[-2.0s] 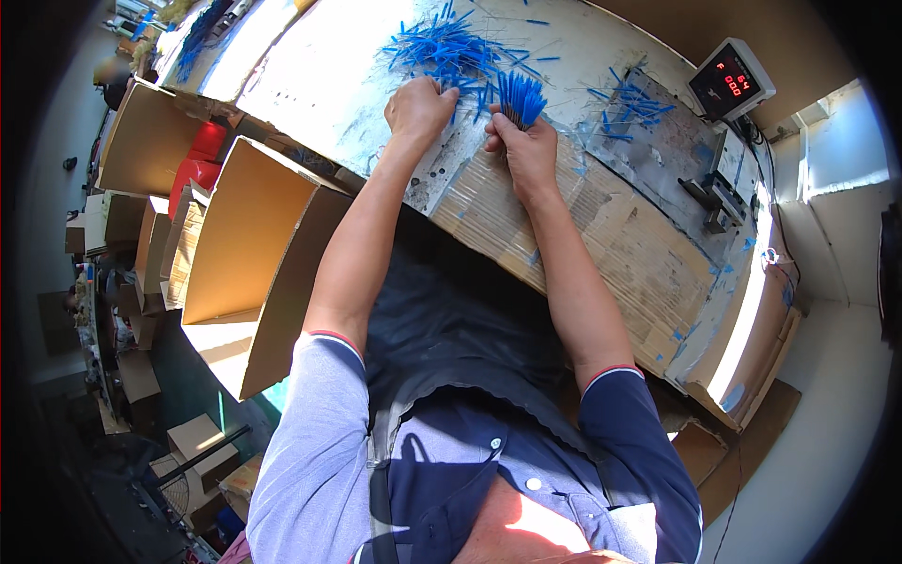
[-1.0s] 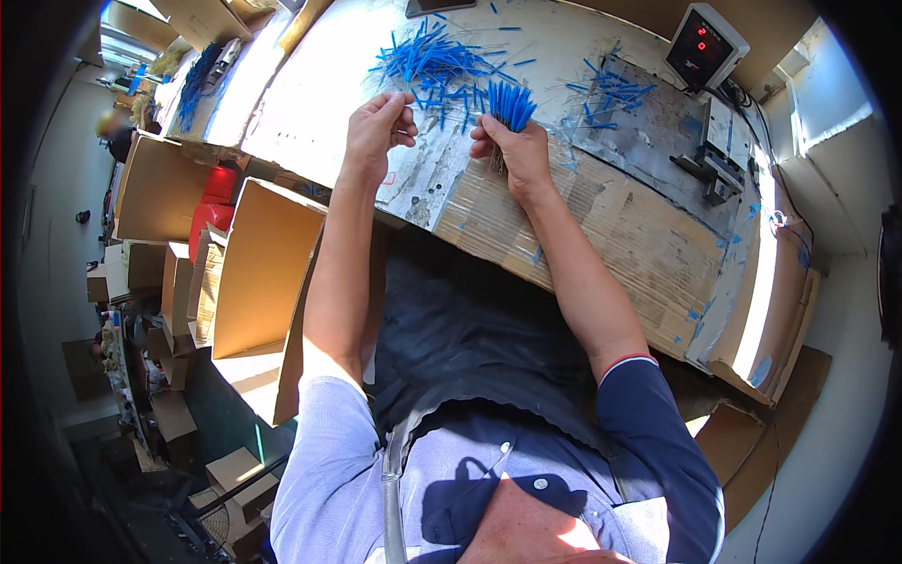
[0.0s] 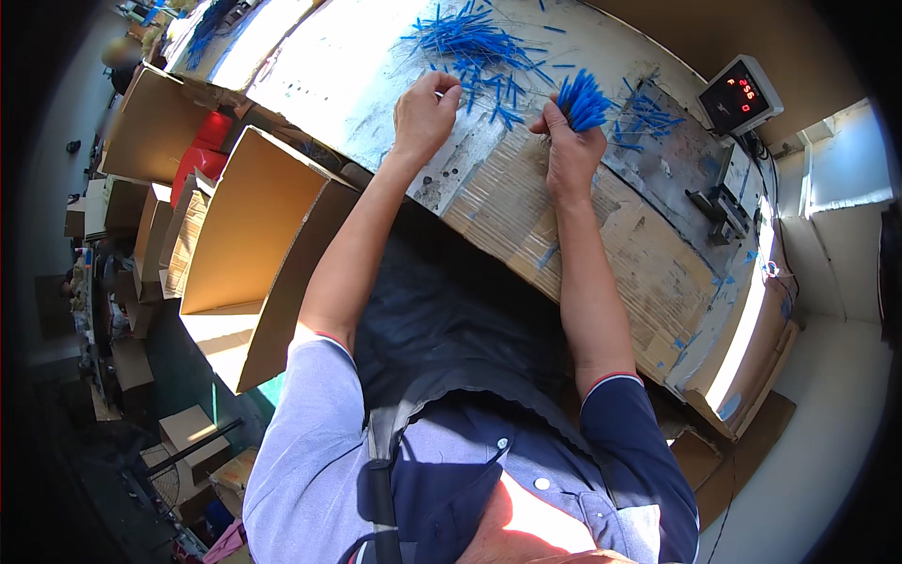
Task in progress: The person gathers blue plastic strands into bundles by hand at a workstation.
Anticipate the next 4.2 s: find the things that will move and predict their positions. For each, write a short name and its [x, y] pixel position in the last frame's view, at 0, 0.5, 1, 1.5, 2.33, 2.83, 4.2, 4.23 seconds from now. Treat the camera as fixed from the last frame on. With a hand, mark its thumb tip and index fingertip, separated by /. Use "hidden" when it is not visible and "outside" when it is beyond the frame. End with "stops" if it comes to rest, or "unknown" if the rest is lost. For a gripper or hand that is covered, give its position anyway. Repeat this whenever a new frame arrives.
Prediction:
bundle of blue plastic strands: [581, 107] [567, 107] [564, 107] [538, 109] [597, 110] [579, 106] [562, 107] [566, 107]
left hand: [457, 88]/[455, 80] [443, 87]/[443, 81] [435, 94]/[432, 88] [467, 91]/[466, 83] [491, 114]/[495, 105] [505, 98]/[502, 95] [522, 119]/[520, 115] [515, 114]/[511, 110]
right hand: [561, 101]/[558, 99] [541, 104]/[538, 111] [540, 106]/[536, 114] [522, 108]/[518, 104] [573, 102]/[569, 109] [560, 101]/[553, 100] [540, 104]/[533, 103] [542, 103]/[534, 104]

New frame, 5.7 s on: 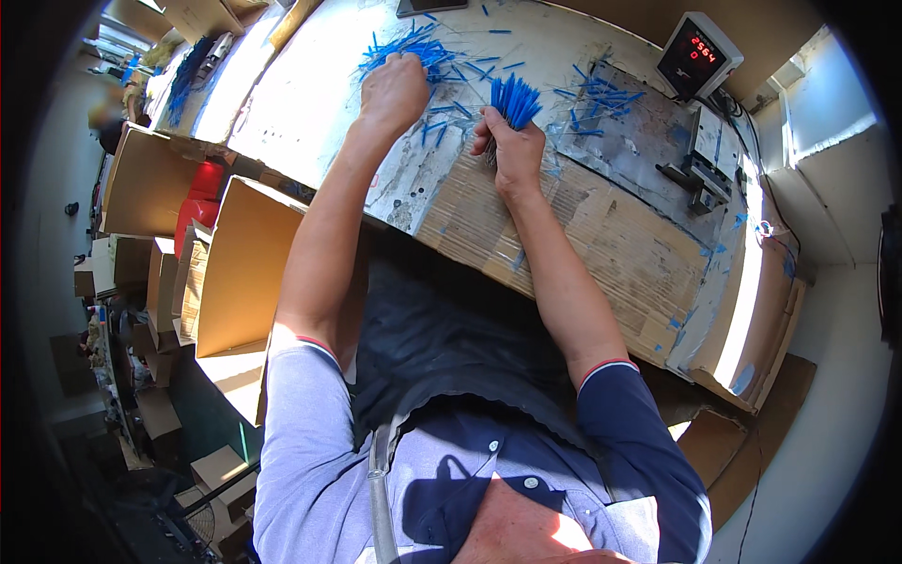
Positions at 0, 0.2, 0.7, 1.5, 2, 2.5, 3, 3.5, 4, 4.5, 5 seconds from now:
bundle of blue plastic strands: [513, 107] [513, 107] [484, 113] [457, 127] [490, 113] [482, 121] [487, 120] [518, 105] [508, 102] [484, 113] [536, 102]
left hand: [424, 70]/[409, 72] [403, 46]/[391, 47] [428, 106]/[419, 112] [423, 103]/[430, 106] [403, 112]/[403, 103] [438, 113]/[435, 88] [449, 106]/[455, 76] [447, 129]/[437, 117] [421, 128]/[411, 123] [447, 109]/[445, 95] [448, 113]/[454, 105]
right hand: [491, 108]/[484, 111] [490, 108]/[483, 112] [480, 118]/[483, 114] [449, 143]/[453, 148] [467, 124]/[463, 130] [458, 137]/[454, 136] [459, 136]/[456, 130] [489, 113]/[489, 108] [488, 109]/[487, 107] [469, 126]/[468, 121] [511, 106]/[509, 101]

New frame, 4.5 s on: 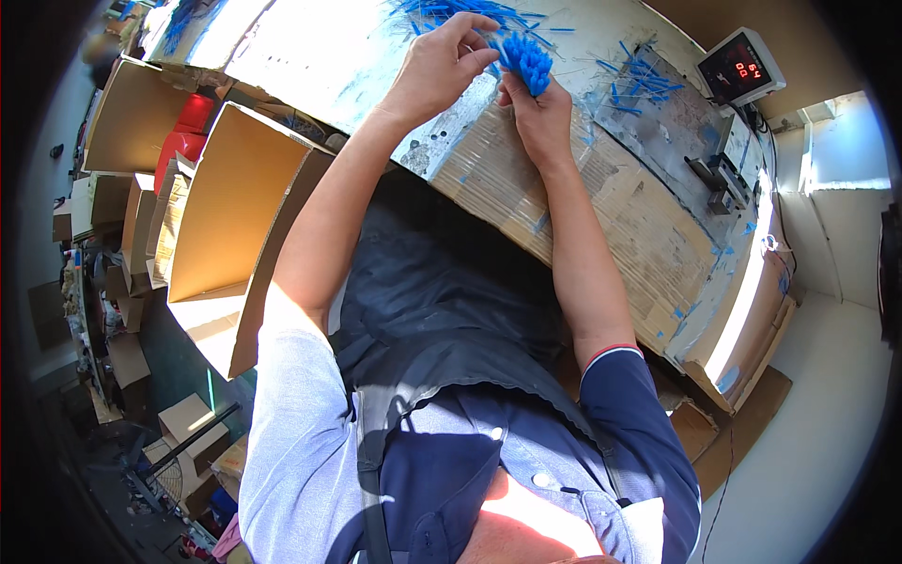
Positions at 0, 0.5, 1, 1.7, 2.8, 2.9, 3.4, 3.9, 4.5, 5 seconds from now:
bundle of blue plastic strands: [526, 66] [580, 67] [552, 60] [537, 63] [536, 64] [548, 67] [593, 77] [587, 63] [580, 67] [559, 65]
left hand: [491, 53]/[490, 39] [480, 60]/[487, 53] [495, 51]/[512, 42] [510, 52]/[506, 48] [461, 71]/[452, 71] [474, 69]/[465, 71] [502, 67]/[492, 64] [495, 69]/[491, 54] [477, 73]/[472, 65] [436, 88]/[438, 83]
right hand: [507, 76]/[507, 71] [553, 65]/[552, 60] [543, 64]/[541, 61] [516, 72]/[510, 67] [522, 68]/[522, 68] [522, 68]/[519, 68] [555, 71]/[549, 69] [562, 64]/[556, 62] [555, 65]/[549, 63] [537, 66]/[533, 67]

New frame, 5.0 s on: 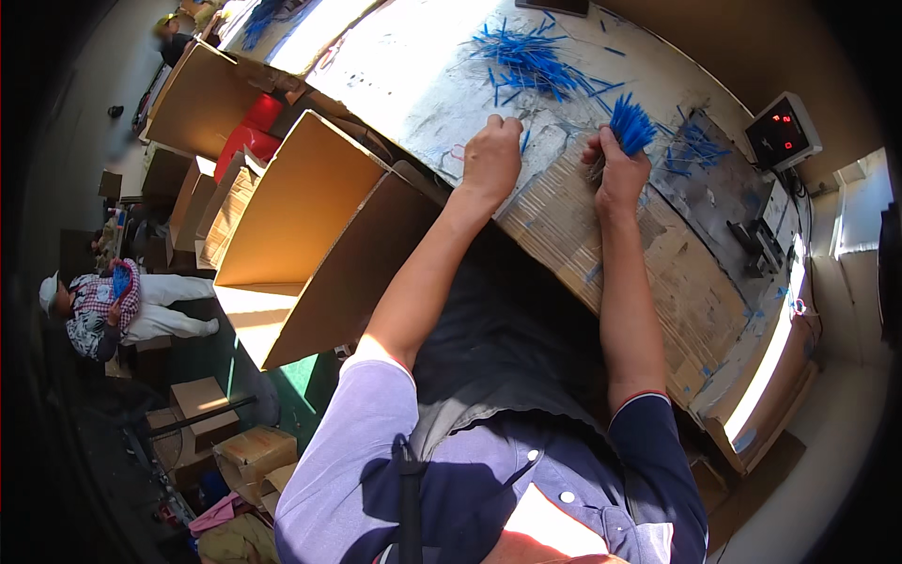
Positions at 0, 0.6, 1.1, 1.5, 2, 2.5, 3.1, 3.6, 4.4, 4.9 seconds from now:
bundle of blue plastic strands: [627, 130] [627, 133] [626, 131] [625, 129] [615, 132] [589, 135] [586, 132] [579, 134] [585, 136] [593, 139]
single blue plastic strand: hidden hidden hidden hidden [443, 122] [512, 127] [448, 98] hidden hidden hidden
left hand: [515, 136]/[517, 132] [554, 139]/[538, 133] [502, 147]/[498, 143] [479, 145]/[479, 138] [441, 122]/[440, 114] [503, 123]/[505, 114] [439, 94]/[442, 89] [552, 128]/[552, 122] [517, 66]/[525, 43] [502, 6]/outside
right hand: [608, 128]/[604, 129] [607, 130]/[602, 134] [605, 129]/[601, 134] [604, 130]/[600, 133] [595, 133]/[591, 136] [566, 138]/[562, 133] [564, 142]/[561, 133] [560, 140]/[560, 136] [566, 137]/[562, 138] [569, 138]/[570, 139]

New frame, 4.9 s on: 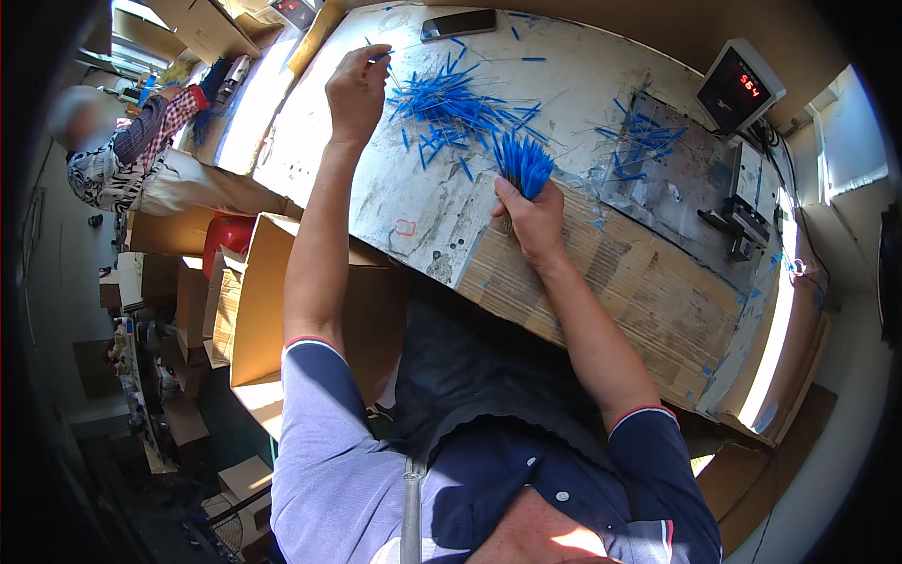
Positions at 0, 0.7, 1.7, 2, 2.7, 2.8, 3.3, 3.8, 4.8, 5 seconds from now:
bundle of blue plastic strands: [524, 169] [517, 173] [526, 166] [526, 166] [510, 172] [515, 166] [512, 166] [518, 163] [500, 166] [513, 166]
left hand: [388, 60]/[389, 51] [486, 168]/[490, 148] [431, 146]/[438, 124] [416, 128]/[419, 118] [477, 168]/[474, 154] [453, 158]/[444, 142] [440, 146]/[429, 137] [400, 84]/[400, 81] [431, 145]/[436, 138] [433, 164]/[438, 157]

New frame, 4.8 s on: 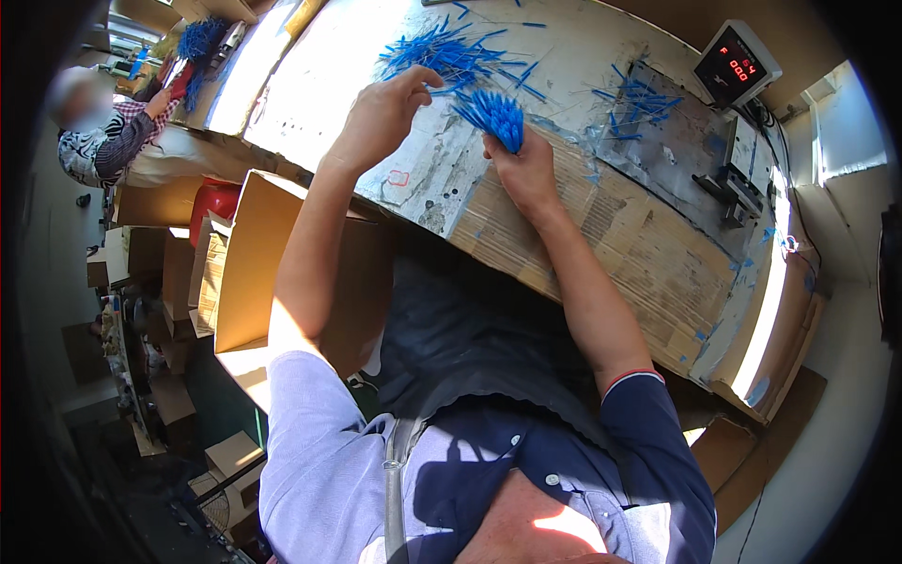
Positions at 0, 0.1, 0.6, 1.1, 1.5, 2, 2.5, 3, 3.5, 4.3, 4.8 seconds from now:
bundle of blue plastic strands: [496, 121] [510, 120] [536, 112] [544, 113] [561, 112] [531, 110] [547, 107] [544, 109] stops
left hand: [430, 95]/[435, 88] [430, 114]/[436, 108] [440, 97]/[435, 83] [452, 82]/[446, 77] [427, 61]/[425, 55] [483, 97]/[485, 86] [482, 121]/[467, 122] [469, 119]/[462, 114] [443, 93]/[459, 83] [443, 67]/[433, 58] [477, 88]/[475, 80]
right hand: [485, 142]/[489, 133] [496, 134]/[501, 126] [507, 121]/[505, 123] [517, 118]/[514, 119] [531, 110]/[529, 108] [508, 119]/[507, 111] [523, 113]/[521, 110] [523, 116]/[519, 114] [517, 117]/[515, 117] [520, 113]/[515, 108] [520, 112]/[521, 102]

